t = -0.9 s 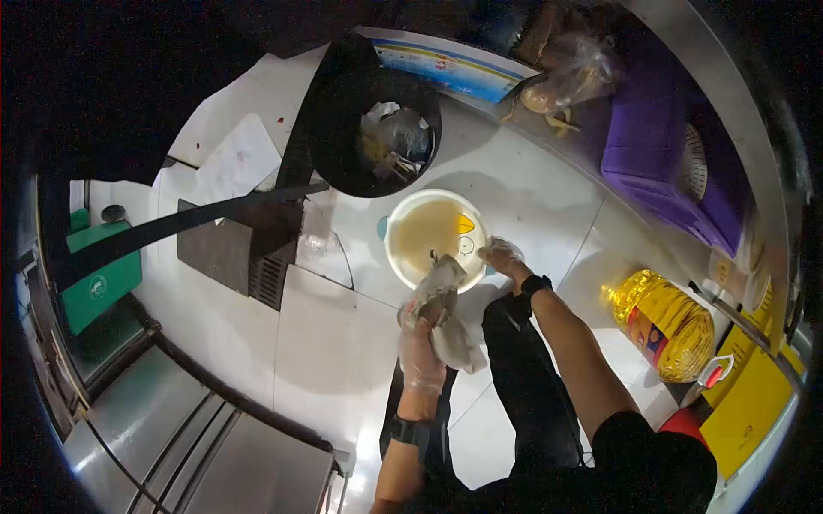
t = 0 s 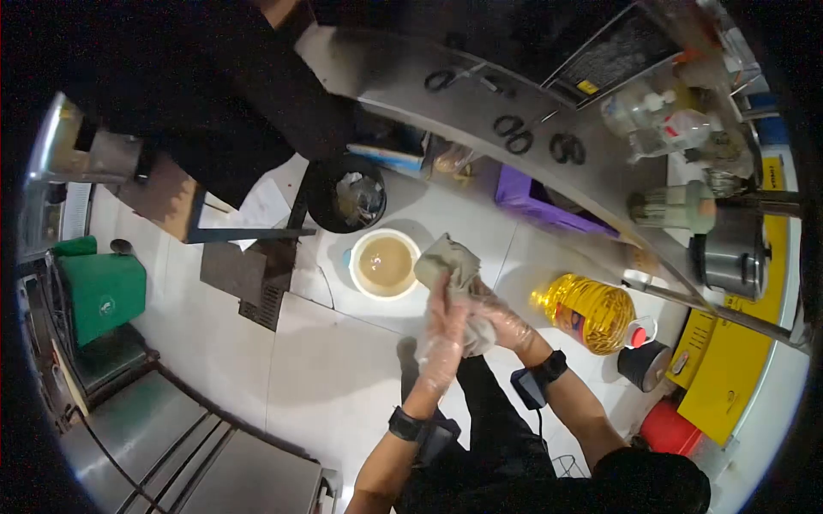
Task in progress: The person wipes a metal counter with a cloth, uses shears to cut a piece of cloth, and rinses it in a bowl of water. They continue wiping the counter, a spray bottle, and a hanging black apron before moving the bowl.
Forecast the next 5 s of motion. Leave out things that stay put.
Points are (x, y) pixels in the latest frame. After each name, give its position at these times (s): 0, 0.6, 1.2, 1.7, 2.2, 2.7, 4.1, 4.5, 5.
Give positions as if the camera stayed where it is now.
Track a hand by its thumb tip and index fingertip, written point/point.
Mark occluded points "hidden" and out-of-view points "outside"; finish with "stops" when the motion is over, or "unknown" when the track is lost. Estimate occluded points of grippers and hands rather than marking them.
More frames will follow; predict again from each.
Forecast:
grey-beige wiping cloth: (453, 276) (572, 374) hidden hidden hidden hidden hidden hidden hidden
left hand: (461, 297)/(443, 273) (604, 453)/(585, 354) unknown
right hand: (462, 306)/(454, 273) (546, 364)/(563, 314) unknown

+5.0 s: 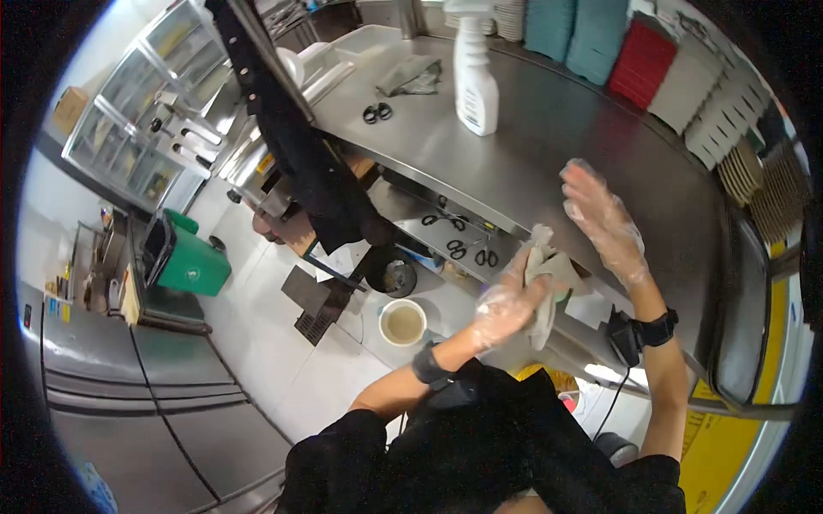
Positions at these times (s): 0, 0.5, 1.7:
grey-beige wiping cloth: (545, 276) (571, 246) (627, 201)
left hand: (541, 276)/(530, 243) (557, 207)/(576, 213) (622, 223)/(634, 199)
right hand: (570, 204)/(574, 165) (611, 253)/(614, 235) (676, 274)/(685, 262)

